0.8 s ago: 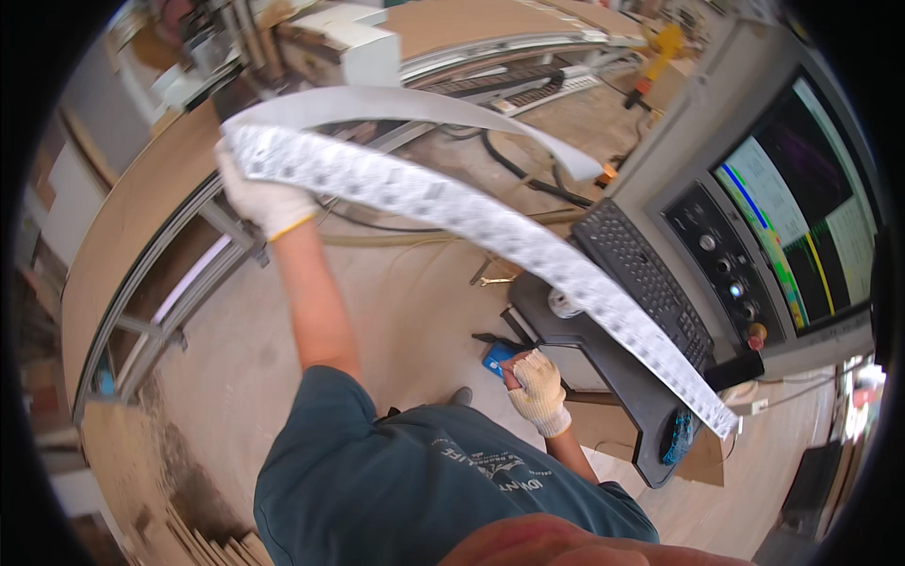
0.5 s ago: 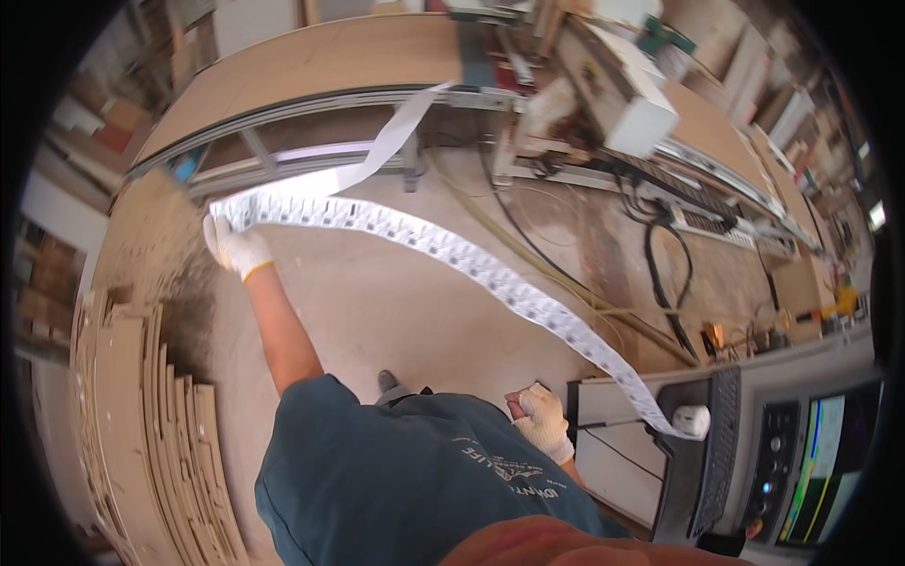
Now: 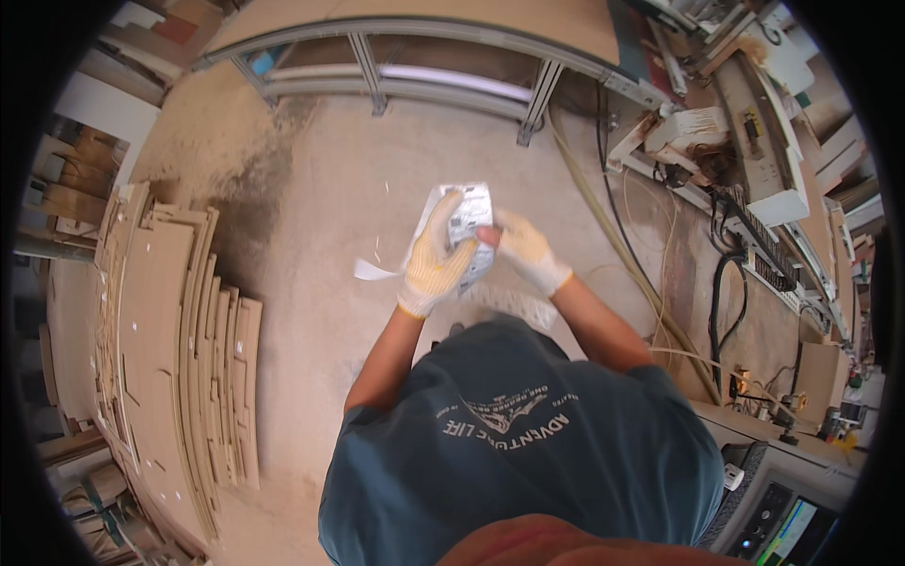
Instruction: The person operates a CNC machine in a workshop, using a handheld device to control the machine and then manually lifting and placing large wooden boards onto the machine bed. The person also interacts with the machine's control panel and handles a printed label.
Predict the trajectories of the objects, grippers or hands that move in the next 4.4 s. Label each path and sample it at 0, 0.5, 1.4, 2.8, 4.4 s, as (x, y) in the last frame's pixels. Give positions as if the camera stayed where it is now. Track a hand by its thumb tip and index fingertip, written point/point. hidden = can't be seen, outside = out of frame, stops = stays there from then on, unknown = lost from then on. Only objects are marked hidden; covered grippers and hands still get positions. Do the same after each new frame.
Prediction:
long white strip of printed labels: (468, 226) (424, 91) outside (393, 23) (449, 3)
left hand: (465, 241)/(450, 198) (416, 123)/(414, 106) outside (392, 16)/(390, 20) outside
right hand: (478, 236)/(470, 220) (427, 98)/(424, 79) outside outside outside/(528, 0)

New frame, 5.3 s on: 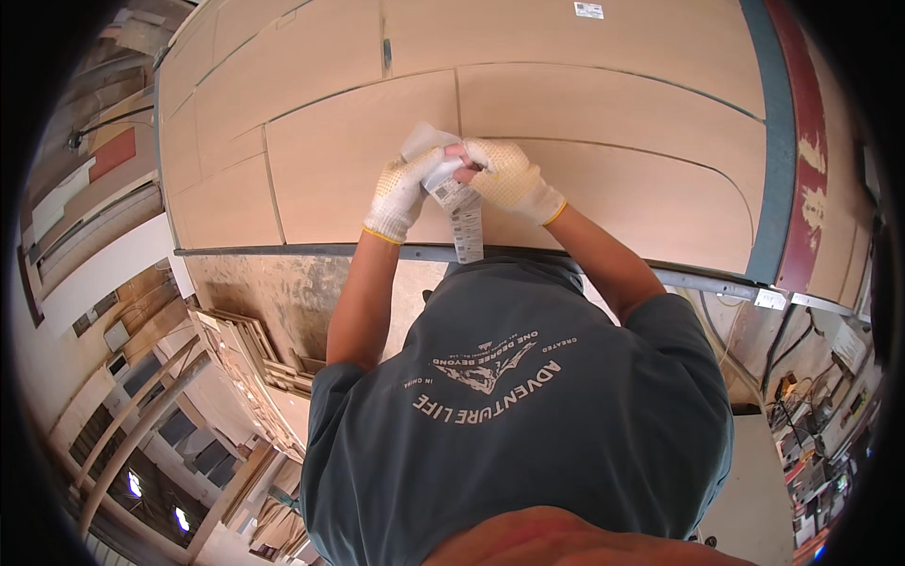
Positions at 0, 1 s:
long white strip of printed labels: (447, 184) (467, 218)
left hand: (430, 148)/(442, 144) (456, 188)/(457, 193)
right hand: (459, 177)/(445, 154) (486, 207)/(476, 206)

